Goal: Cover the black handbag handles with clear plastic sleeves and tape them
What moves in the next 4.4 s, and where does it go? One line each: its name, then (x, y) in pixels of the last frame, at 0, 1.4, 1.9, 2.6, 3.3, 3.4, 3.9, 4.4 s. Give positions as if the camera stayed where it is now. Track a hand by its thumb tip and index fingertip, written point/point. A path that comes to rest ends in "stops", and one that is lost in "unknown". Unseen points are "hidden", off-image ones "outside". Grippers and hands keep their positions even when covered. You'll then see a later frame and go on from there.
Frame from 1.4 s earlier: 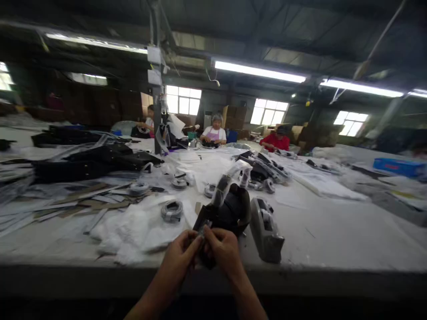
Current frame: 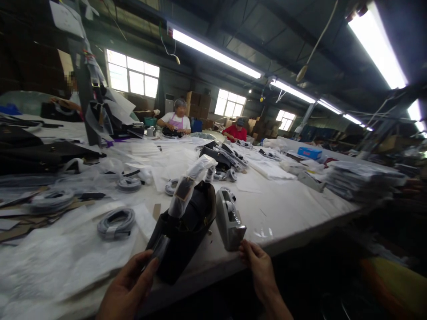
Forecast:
black handbag: (185, 229) (175, 228) (175, 228) (175, 228) (179, 226) (179, 226) (175, 228) (171, 228)
left hand: (161, 262)/(157, 255) (159, 262)/(160, 257) (159, 264)/(160, 260) (152, 264)/(143, 248) (154, 266)/(163, 263) (154, 268)/(164, 271) (154, 271)/(155, 290) (151, 274)/(154, 291)
right hand: (243, 242)/(241, 244) (156, 254)/(152, 261) (160, 250)/(168, 268) (166, 257)/(165, 269) (166, 260)/(167, 265) (166, 261)/(167, 265) (160, 263)/(160, 257) (179, 244)/(147, 262)

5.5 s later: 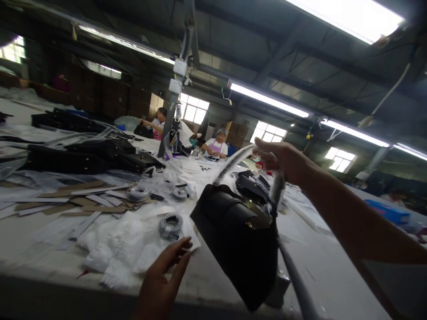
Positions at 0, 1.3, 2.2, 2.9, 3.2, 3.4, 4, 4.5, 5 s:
black handbag: (239, 242) (227, 237) (233, 243) (232, 245) (230, 244) (229, 244) (229, 245) stops
clear plastic sleeve: hidden hidden hidden hidden (191, 245) (195, 246) (200, 260) (203, 274) (189, 296)
left hand: (190, 254)/(189, 240) (197, 272)/(198, 281) (190, 242)/(187, 250) (182, 257)/(178, 266) (180, 244)/(182, 245) (187, 255)/(189, 256) (192, 239)/(196, 237) (189, 240)/(195, 251) (202, 263)/(195, 267)
right hand: (254, 136)/(254, 154) (220, 259)/(214, 273) (223, 269)/(212, 282) (221, 266)/(206, 277) (218, 263)/(207, 278) (215, 260)/(199, 270) (215, 260)/(200, 272) (218, 270)/(202, 277) (222, 275)/(211, 282)

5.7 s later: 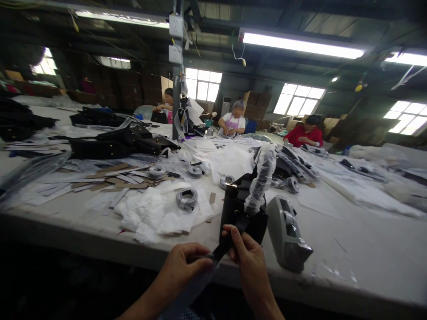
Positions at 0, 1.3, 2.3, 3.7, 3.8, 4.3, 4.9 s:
black handbag: (243, 218) (247, 220) (248, 209) (247, 208) stops
clear plastic sleeve: (193, 286) (209, 280) (233, 254) (234, 248) (234, 247) (230, 250) (234, 236)
left hand: (212, 261)/(215, 258) (219, 253)/(216, 236) (237, 233)/(236, 235) (240, 223)/(236, 218) (240, 218)/(236, 214) (238, 226)/(236, 227) (236, 238)/(240, 237)
right hand: (232, 230)/(224, 228) (239, 231)/(229, 230) (246, 230)/(237, 230) (249, 227)/(241, 235) (246, 222)/(241, 235) (243, 220)/(239, 238) (241, 222)/(236, 238)

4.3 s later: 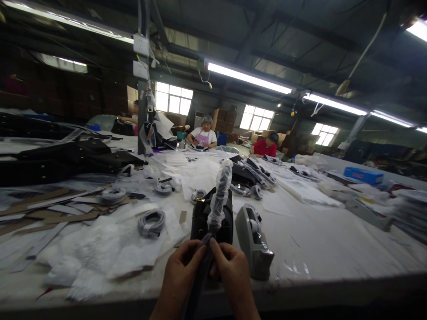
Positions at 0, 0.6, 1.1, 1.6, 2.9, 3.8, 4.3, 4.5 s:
black handbag: (213, 224) (211, 225) (212, 231) (213, 236) (211, 235) (210, 230) stops
clear plastic sleeve: (199, 277) (202, 259) (193, 296) (203, 254) (205, 255) (207, 260) (206, 263) (207, 264)
left hand: (206, 247)/(205, 247) (203, 262)/(209, 258) (189, 259)/(191, 258) (205, 256)/(201, 256) (207, 259)/(204, 256) (206, 263)/(207, 270) (204, 264)/(202, 280) (207, 267)/(203, 284)
right hand: (211, 239)/(209, 260) (208, 242)/(205, 261) (210, 244)/(211, 269) (267, 238)/(266, 235) (258, 268)/(255, 271) (211, 261)/(208, 269) (207, 259)/(204, 264) (205, 260)/(204, 268)

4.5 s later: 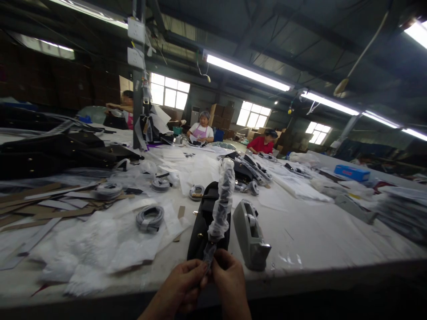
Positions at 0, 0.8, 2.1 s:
black handbag: (209, 226) (208, 228) (216, 201)
left hand: (208, 261)/(204, 277) (202, 263)/(207, 271) (171, 225)/(173, 223)
right hand: (205, 254)/(204, 262) (217, 242)/(194, 252) (226, 114)/(233, 128)

